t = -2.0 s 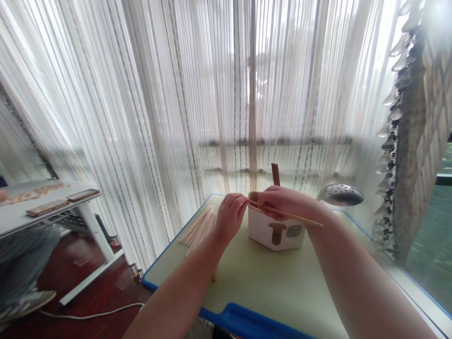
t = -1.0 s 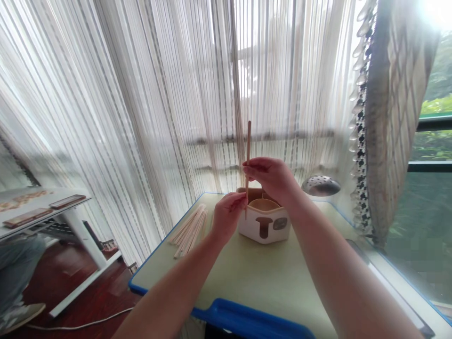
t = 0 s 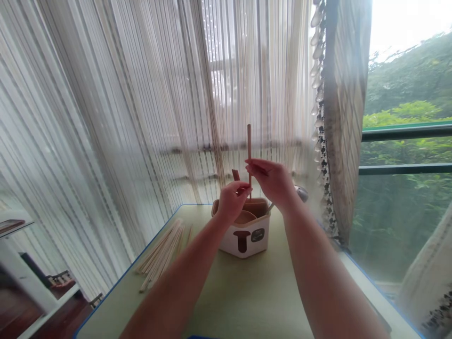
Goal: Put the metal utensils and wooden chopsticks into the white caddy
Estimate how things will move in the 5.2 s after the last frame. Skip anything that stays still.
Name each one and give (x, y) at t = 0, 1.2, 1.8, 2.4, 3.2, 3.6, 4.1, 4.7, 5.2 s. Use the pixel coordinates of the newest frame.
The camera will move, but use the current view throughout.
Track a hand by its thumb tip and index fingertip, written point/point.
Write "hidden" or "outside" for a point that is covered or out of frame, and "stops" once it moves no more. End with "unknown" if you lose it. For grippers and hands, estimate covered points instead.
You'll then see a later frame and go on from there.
wooden chopstick: (249, 168) (232, 184) hidden hidden hidden hidden hidden hidden hidden
bunch of brown chopsticks: (237, 180) (230, 188) (232, 189) (240, 189) stops
left hand: (251, 189)/(251, 186) (233, 185)/(229, 180) (231, 184)/(230, 181) (237, 182)/(237, 179) (240, 185)/(241, 180) (240, 184)/(241, 182) (236, 182)/(237, 180) (235, 181)/(236, 177) (232, 182)/(233, 179)
right hand: (250, 167)/(246, 162) (234, 188)/(234, 191) (234, 186)/(234, 189) (242, 183)/(240, 185) (242, 187)/(241, 188) stops

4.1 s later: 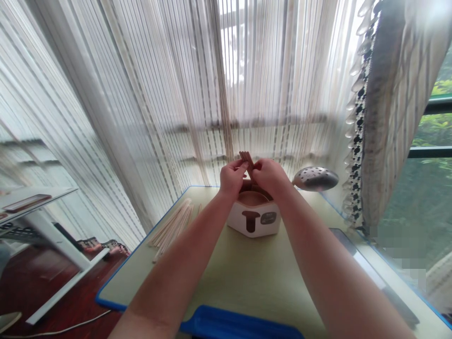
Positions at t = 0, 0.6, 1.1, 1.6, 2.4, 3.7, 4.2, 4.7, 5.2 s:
wooden chopstick: hidden hidden hidden hidden (191, 255) (195, 199) (206, 176) (210, 172) (248, 163)
left hand: (247, 162)/(248, 160) (247, 160)/(248, 157) (243, 162)/(244, 159) (234, 155)/(234, 155) (178, 198)/(178, 195) (196, 205)/(200, 201) (200, 201)/(203, 195) (222, 213)/(224, 206) (250, 211)/(251, 206)
right hand: (253, 169)/(252, 171) (255, 166)/(254, 167) (255, 169)/(253, 169) (257, 164)/(256, 157) (195, 239)/(186, 241) (195, 208)/(196, 203) (203, 179)/(206, 177) (207, 171)/(210, 170) (247, 139)/(243, 140)

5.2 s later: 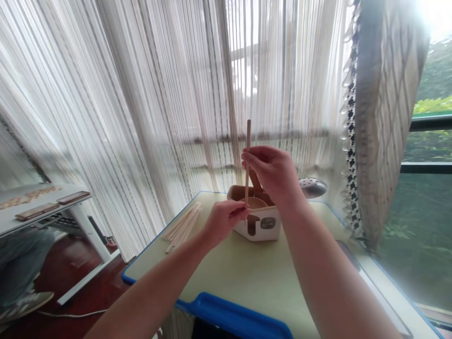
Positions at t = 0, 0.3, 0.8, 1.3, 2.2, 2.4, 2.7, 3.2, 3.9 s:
wooden chopstick: (247, 172) (272, 145) (280, 144) (271, 158) (266, 168) (266, 170) (264, 171) (257, 176) hidden
left hand: (250, 213)/(251, 209) (261, 196)/(260, 188) (277, 174)/(278, 170) (271, 175)/(273, 173) (265, 183)/(268, 190) (264, 186)/(265, 192) (257, 177)/(253, 184) (250, 169)/(248, 162) (256, 171)/(256, 170)
right hand: (244, 155)/(242, 154) (271, 139)/(268, 134) (280, 138)/(275, 135) (270, 147)/(267, 148) (268, 157)/(263, 156) (266, 161)/(263, 159) (264, 164)/(261, 163) (261, 176)/(257, 174) (260, 171)/(255, 175)

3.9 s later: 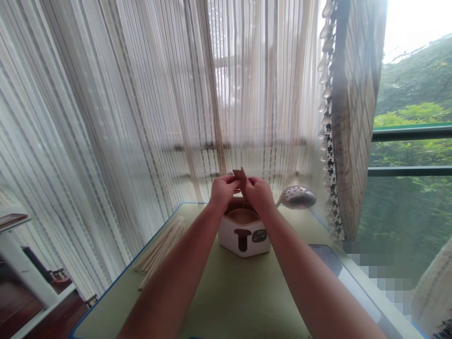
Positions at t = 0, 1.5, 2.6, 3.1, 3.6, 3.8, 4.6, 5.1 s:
wooden chopstick: hidden hidden hidden hidden hidden hidden (178, 268) (177, 248)
left hand: (243, 180)/(244, 178) (241, 177)/(241, 175) (242, 181)/(241, 178) (244, 180)/(240, 179) (233, 185)/(228, 180) (196, 192)/(192, 183) (169, 220)/(167, 213) (176, 227)/(176, 218)
right hand: (247, 180)/(242, 184) (243, 177)/(239, 178) (246, 177)/(246, 177) (247, 178)/(246, 178) (247, 174)/(250, 170) (238, 177)/(242, 167) (181, 270)/(176, 274) (186, 248)/(179, 246)

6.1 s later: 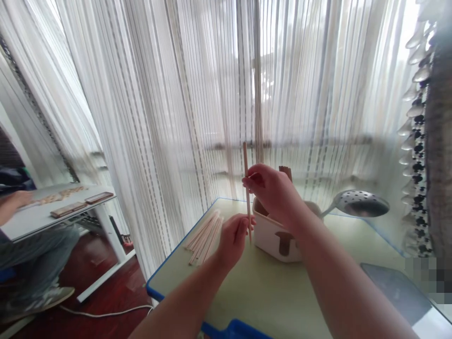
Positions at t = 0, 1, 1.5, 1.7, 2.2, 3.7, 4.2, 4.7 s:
wooden chopstick: (248, 193) (307, 158) (309, 162) (308, 161) (294, 162) (296, 179) (291, 187) (292, 188)
bunch of brown chopsticks: (287, 176) (287, 176) (287, 176) (287, 176) (287, 176) (286, 186) stops
left hand: (247, 220)/(257, 219) (300, 181)/(303, 180) (303, 187)/(304, 187) (302, 186)/(303, 185) (293, 183)/(294, 182) (291, 181)/(281, 175) (287, 182)/(286, 180) (289, 180)/(288, 179)
right hand: (244, 181)/(245, 180) (310, 152)/(307, 150) (311, 155)/(309, 154) (310, 155)/(308, 154) (294, 164)/(294, 162) (299, 184)/(297, 185) (287, 188)/(289, 192) unknown

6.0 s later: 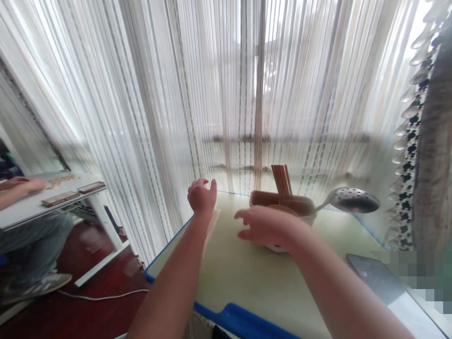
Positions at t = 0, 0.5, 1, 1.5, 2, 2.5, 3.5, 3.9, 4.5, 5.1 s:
pale wooden chopstick: hidden hidden (221, 243) (227, 242) (232, 223) (244, 238) (271, 180) (273, 192) (270, 200) (274, 208)
left hand: (215, 180)/(211, 184) (214, 209)/(214, 208) (217, 206)/(223, 201) (216, 207)/(222, 202) (213, 206)/(218, 201) (214, 198)/(217, 195) (268, 206)/(268, 199) (270, 207)/(272, 204) (270, 208)/(270, 207) (259, 204)/(257, 199)

